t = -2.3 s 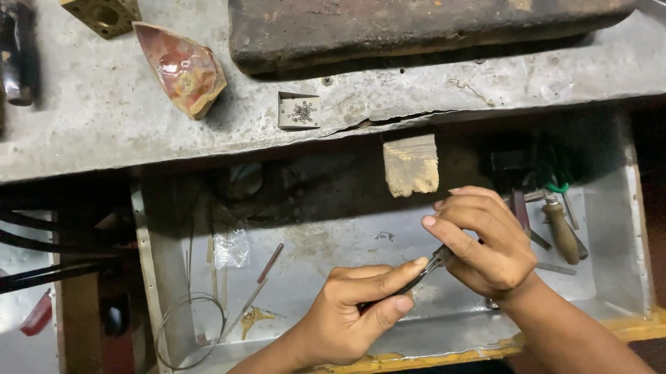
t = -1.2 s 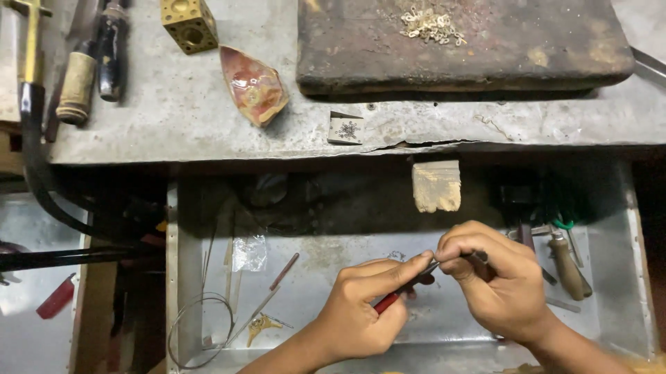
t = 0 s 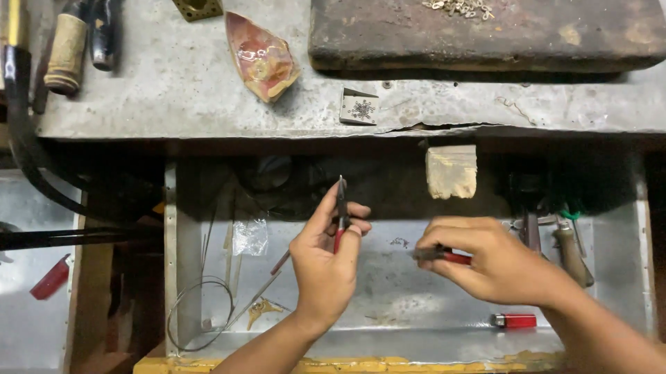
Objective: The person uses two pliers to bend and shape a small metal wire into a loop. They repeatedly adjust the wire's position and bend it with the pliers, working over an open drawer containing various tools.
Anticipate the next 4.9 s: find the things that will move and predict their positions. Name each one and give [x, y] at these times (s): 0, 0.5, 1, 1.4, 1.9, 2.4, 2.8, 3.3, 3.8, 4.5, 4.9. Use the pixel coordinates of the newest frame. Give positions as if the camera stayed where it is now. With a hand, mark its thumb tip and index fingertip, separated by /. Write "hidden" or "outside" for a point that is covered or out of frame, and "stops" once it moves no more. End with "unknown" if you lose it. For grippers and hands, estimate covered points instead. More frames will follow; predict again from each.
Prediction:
red-handled pliers: [341, 220] [350, 218] [351, 218] [353, 220] [371, 228] [442, 252] [441, 250] [440, 251] [414, 266] [444, 272] [445, 284]
red-handled pointed pliers: [445, 255] [411, 251] [418, 233] [420, 234] [412, 231] [490, 240] [485, 240] [483, 238] [452, 250] [457, 268] [461, 277]
left hand: [354, 224]/[342, 181] [363, 223]/[352, 184] [362, 225]/[352, 183] [365, 226]/[355, 185] [377, 236]/[377, 193] [411, 256]/[435, 245] [414, 254]/[434, 244] [412, 253]/[436, 245] [400, 268]/[432, 242] [414, 271]/[441, 264] [418, 282]/[441, 275]
right hand: [420, 264]/[421, 263] [420, 256]/[414, 244] [424, 243]/[417, 226] [422, 241]/[418, 225] [413, 243]/[413, 228] [457, 246]/[451, 245] [453, 245]/[446, 245] [451, 246]/[445, 246] [444, 239]/[433, 229] [482, 244]/[447, 238] [478, 249]/[452, 246]

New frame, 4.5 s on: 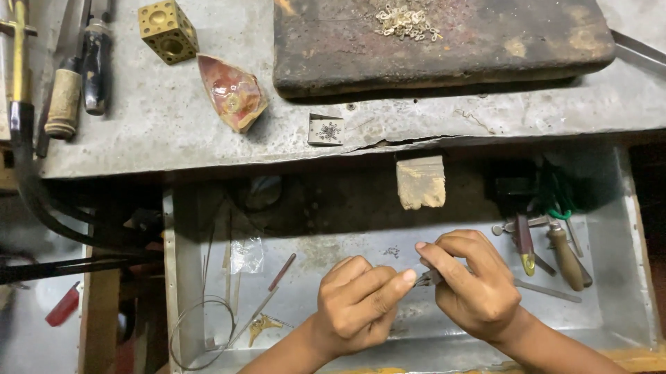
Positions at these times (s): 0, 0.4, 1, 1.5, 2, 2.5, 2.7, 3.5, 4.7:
red-handled pliers: [417, 282] [419, 293] [420, 298] [404, 312] [402, 304] [377, 278] [352, 251] [326, 231] [405, 255]
red-handled pointed pliers: [435, 276] [436, 285] [445, 275] [449, 274] [474, 275] [481, 253] [367, 138] [421, 248] [454, 237]
left hand: [391, 281]/[411, 274] [394, 293]/[413, 285] [402, 304]/[429, 278] [416, 318]/[434, 282] [412, 310]/[432, 273] [383, 284]/[400, 241] [358, 264]/[364, 215] [341, 237]/[325, 197] [381, 265]/[398, 246]
right hand: [459, 251]/[423, 247] [452, 256]/[426, 255] [457, 248]/[433, 245] [455, 250]/[436, 245] [445, 260]/[440, 246] [440, 238]/[439, 239] [361, 139]/[363, 139] [414, 254]/[404, 244] [431, 245]/[429, 244]

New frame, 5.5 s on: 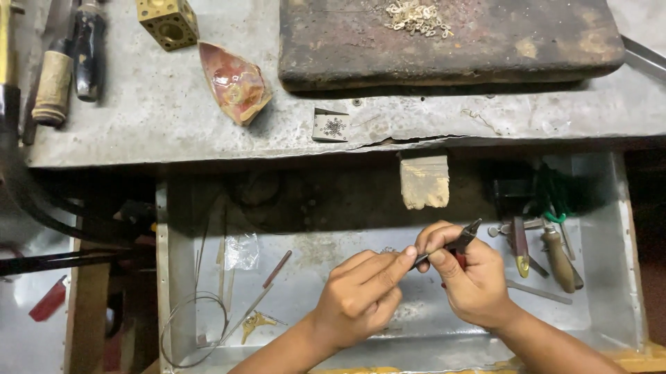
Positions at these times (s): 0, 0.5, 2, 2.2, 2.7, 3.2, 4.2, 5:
red-handled pliers: [416, 262] [399, 283] [397, 297] [405, 302] [407, 308] [408, 311] [408, 310] [406, 306]
red-handled pointed pliers: [461, 241] [429, 266] [433, 271] [444, 267] [450, 275] stops
left hand: [387, 272]/[412, 252] [394, 285]/[412, 258] [405, 298]/[413, 261] [415, 312]/[427, 270] [418, 324]/[437, 280] [417, 328]/[440, 286] [415, 326]/[441, 287] [412, 323]/[439, 283]
right hand: [436, 253]/[428, 252] [426, 255]/[411, 242] [435, 250]/[417, 244] [445, 242]/[428, 238] [455, 249]/[430, 246] [457, 254]/[433, 252] [458, 254]/[433, 254] [452, 255]/[429, 253]

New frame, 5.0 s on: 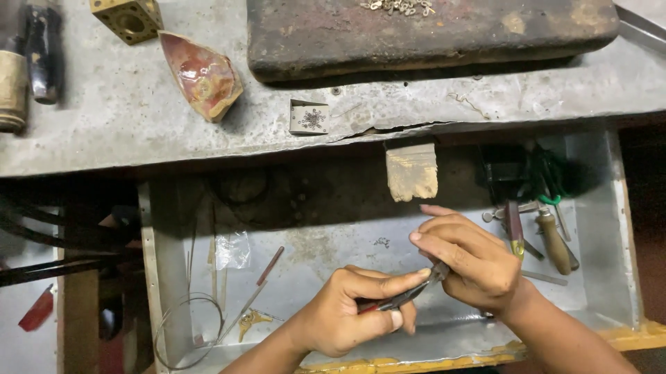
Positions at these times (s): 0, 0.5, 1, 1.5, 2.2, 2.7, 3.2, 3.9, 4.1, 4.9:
red-handled pliers: [395, 299] [377, 278] [339, 246] [320, 225] [324, 225] [326, 224] [352, 243] [344, 240] [346, 241] [404, 253]
red-handled pointed pliers: [442, 269] [463, 237] [399, 129] [392, 238] [412, 216] [386, 234] [424, 230] [383, 239] [391, 222] [451, 231]
left hand: [403, 316]/[428, 274] [377, 280]/[396, 243] [347, 254]/[350, 207] [331, 228]/[320, 189] [335, 230]/[323, 192] [339, 230]/[326, 190] [353, 243]/[357, 210] [350, 238]/[350, 206] [349, 241]/[353, 208] [384, 258]/[398, 246]
right hand: [442, 245]/[418, 244] [422, 239]/[422, 236] [361, 108]/[357, 103] [393, 242]/[384, 236] [410, 225]/[405, 210] [395, 237]/[389, 225] [411, 227]/[409, 228] [389, 232]/[388, 228] [393, 231]/[389, 219] [423, 246]/[416, 245]

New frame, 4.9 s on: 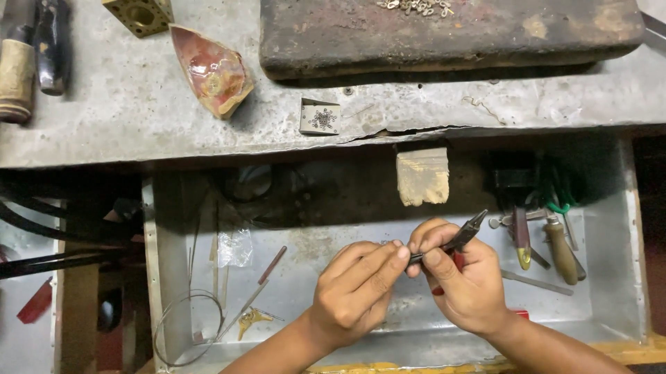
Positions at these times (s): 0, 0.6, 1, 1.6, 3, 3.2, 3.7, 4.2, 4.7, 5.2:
red-handled pliers: [411, 260] [393, 274] [394, 279] [395, 279] [394, 284] [420, 285] [407, 301] [409, 302] [388, 291] [357, 253]
red-handled pointed pliers: [460, 239] [460, 238] [463, 240] [465, 240] [440, 280] [441, 277] [452, 274] [452, 274] [481, 258] [338, 103]
left hand: [390, 264]/[406, 252] [379, 275]/[409, 251] [389, 281]/[414, 253] [389, 279]/[412, 252] [400, 287]/[415, 277] [395, 288]/[417, 275] [414, 311]/[431, 277] [416, 313]/[432, 276] [393, 290]/[417, 257] [366, 257]/[374, 216]
right hand: [430, 253]/[423, 252] [430, 254]/[426, 249] [435, 258]/[428, 253] [436, 259]/[429, 253] [461, 256]/[426, 245] [464, 253]/[425, 241] [450, 251]/[434, 240] [456, 244]/[428, 239] [446, 257]/[443, 256] [343, 105]/[339, 107]

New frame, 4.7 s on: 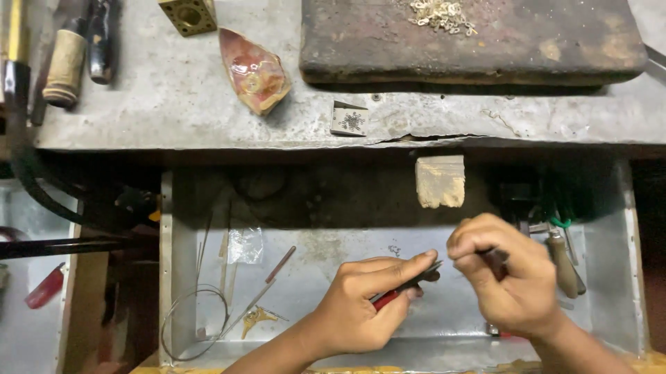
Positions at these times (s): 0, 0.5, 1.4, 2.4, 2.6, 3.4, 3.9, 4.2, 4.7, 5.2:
red-handled pliers: [402, 288] [372, 251] [352, 230] [348, 225] [348, 224] [356, 230] [426, 245] stops
red-handled pointed pliers: [493, 258] [370, 106] [393, 249] [394, 253] [396, 253] [426, 253] [466, 237] stops
left hand: [405, 288]/[432, 255] [380, 255]/[390, 216] [366, 234]/[356, 196] [358, 222]/[353, 196] [359, 222]/[355, 196] [363, 227]/[362, 198] [401, 256]/[420, 236] [405, 260]/[425, 242] [395, 260]/[420, 241] [398, 261]/[423, 240]
right hand: [461, 256]/[456, 255] [374, 109]/[371, 110] [405, 254]/[397, 240] [401, 252]/[396, 244] [404, 260]/[401, 245] [421, 248]/[412, 249] [444, 244]/[437, 247] stops

